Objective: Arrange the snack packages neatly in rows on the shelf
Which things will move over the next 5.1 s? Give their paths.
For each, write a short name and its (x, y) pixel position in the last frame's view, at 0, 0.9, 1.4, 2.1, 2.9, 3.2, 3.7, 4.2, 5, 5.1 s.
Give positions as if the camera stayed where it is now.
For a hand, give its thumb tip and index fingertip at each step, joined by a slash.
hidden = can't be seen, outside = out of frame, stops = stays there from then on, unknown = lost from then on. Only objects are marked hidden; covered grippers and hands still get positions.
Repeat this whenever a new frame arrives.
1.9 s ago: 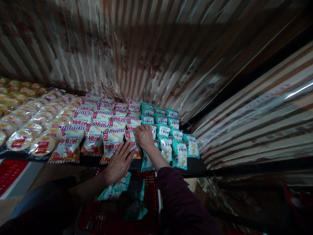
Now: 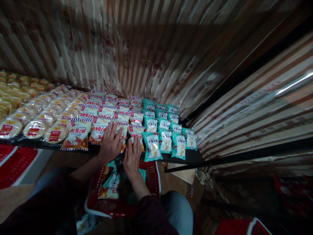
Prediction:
left hand: (122, 139)/(125, 128) (127, 144)/(131, 133) (126, 138)/(129, 127) (126, 137)/(128, 127) (117, 133)/(119, 124) (114, 134)/(116, 124) (119, 137)/(122, 125) (120, 137)/(122, 126) (116, 137)/(119, 125) (117, 140)/(119, 127)
right hand: (128, 149)/(130, 139) (130, 145)/(136, 135) (129, 145)/(132, 134) (129, 143)/(131, 134) (126, 127)/(122, 118) (117, 112)/(115, 110) (119, 111)/(115, 112) (120, 112)/(117, 111) (122, 125)/(117, 118) (123, 134)/(119, 125)

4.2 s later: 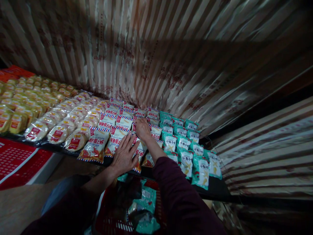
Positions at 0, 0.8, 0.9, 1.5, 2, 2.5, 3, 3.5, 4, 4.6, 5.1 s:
teal and white snack bag: (171, 168) (171, 168) (171, 168) (170, 169) (167, 163) (169, 158) stops
left hand: (137, 154)/(141, 142) (133, 154)/(138, 142) (134, 157)/(138, 145) (138, 170)/(143, 157) (151, 175)/(157, 163) (149, 174)/(157, 166) (151, 173)/(158, 164) (145, 160)/(149, 150) (140, 156)/(145, 147) (151, 168)/(156, 159) (150, 170)/(156, 163)
right hand: (137, 124)/(133, 123) (141, 142)/(136, 133) (141, 152)/(137, 141) (158, 171)/(160, 158) (166, 173)/(170, 163) (169, 163)/(174, 155) (167, 164)/(174, 156) (168, 166)/(173, 157) (168, 165)/(172, 156) (167, 168)/(170, 158) (169, 166)/(173, 156)

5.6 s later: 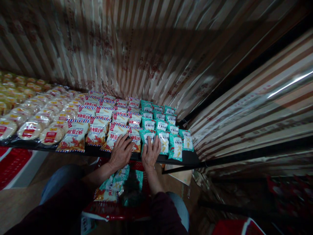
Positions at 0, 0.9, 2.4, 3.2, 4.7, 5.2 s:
teal and white snack bag: (148, 140) (149, 139) (150, 140) (147, 142) (146, 147) (148, 146)
left hand: (131, 149)/(136, 144) (131, 149)/(137, 144) (144, 159)/(150, 149) stops
right hand: (146, 146)/(149, 137) (147, 144)/(150, 134) (154, 148)/(158, 138) (142, 131)/(138, 127) (134, 127)/(131, 125) (140, 126)/(137, 122)

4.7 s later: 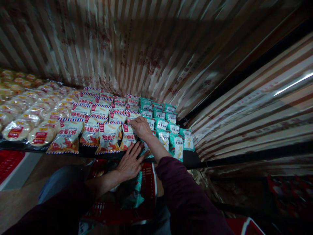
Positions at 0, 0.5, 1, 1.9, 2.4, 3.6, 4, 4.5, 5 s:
teal and white snack bag: (145, 147) (147, 146) (148, 142) stops
left hand: (142, 165)/(149, 151) (142, 163)/(148, 152) (141, 160)/(150, 150) (142, 158)/(152, 148) (147, 156)/(155, 146) (146, 155)/(157, 148) stops
right hand: (132, 126)/(129, 124) (138, 125)/(135, 120) (154, 150)/(155, 143) (165, 152)/(170, 145) (166, 146)/(175, 142) (165, 147)/(175, 143) (169, 148)/(177, 144) (169, 148)/(177, 144) (168, 148)/(174, 140)

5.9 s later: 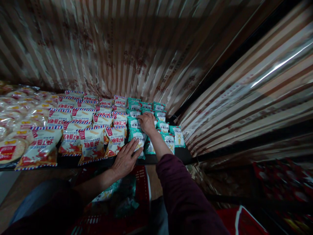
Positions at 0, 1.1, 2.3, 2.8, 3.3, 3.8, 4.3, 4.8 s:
white and orange shrimp snack bag: (92, 144) (92, 144) (92, 144) (92, 144) (92, 144) (93, 144) (92, 144) (97, 139)
left hand: (134, 156)/(143, 148) (133, 155)/(141, 146) (119, 151)/(123, 140) (121, 148)/(126, 137) (121, 150)/(126, 138) (101, 156)/(106, 145) (82, 159)/(84, 147) (86, 157)/(88, 143)
right hand: (140, 119)/(136, 118) (140, 155)/(142, 145) (138, 154)/(142, 144) (137, 155)/(143, 144) (133, 156)/(143, 144) (131, 162)/(138, 151) (99, 170)/(98, 155) (96, 165)/(95, 151)

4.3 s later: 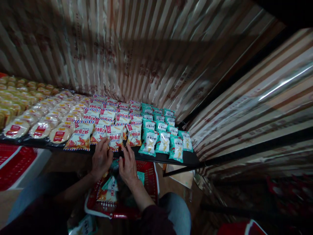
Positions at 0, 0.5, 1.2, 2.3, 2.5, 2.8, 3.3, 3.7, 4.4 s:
left hand: (110, 147)/(112, 138) (113, 146)/(115, 135) (118, 146)/(117, 135) (128, 152)/(134, 144) (128, 151)/(134, 145) (127, 151)/(134, 146) (127, 151)/(134, 143) (121, 148)/(126, 137) (123, 145)/(125, 133)
right hand: (122, 157)/(122, 145) (119, 154)/(119, 143) (143, 149)/(149, 141) (146, 149)/(152, 142) (148, 149)/(153, 141) (148, 149)/(154, 141) (147, 150)/(152, 141) (134, 143)/(131, 134) (131, 141)/(134, 131)

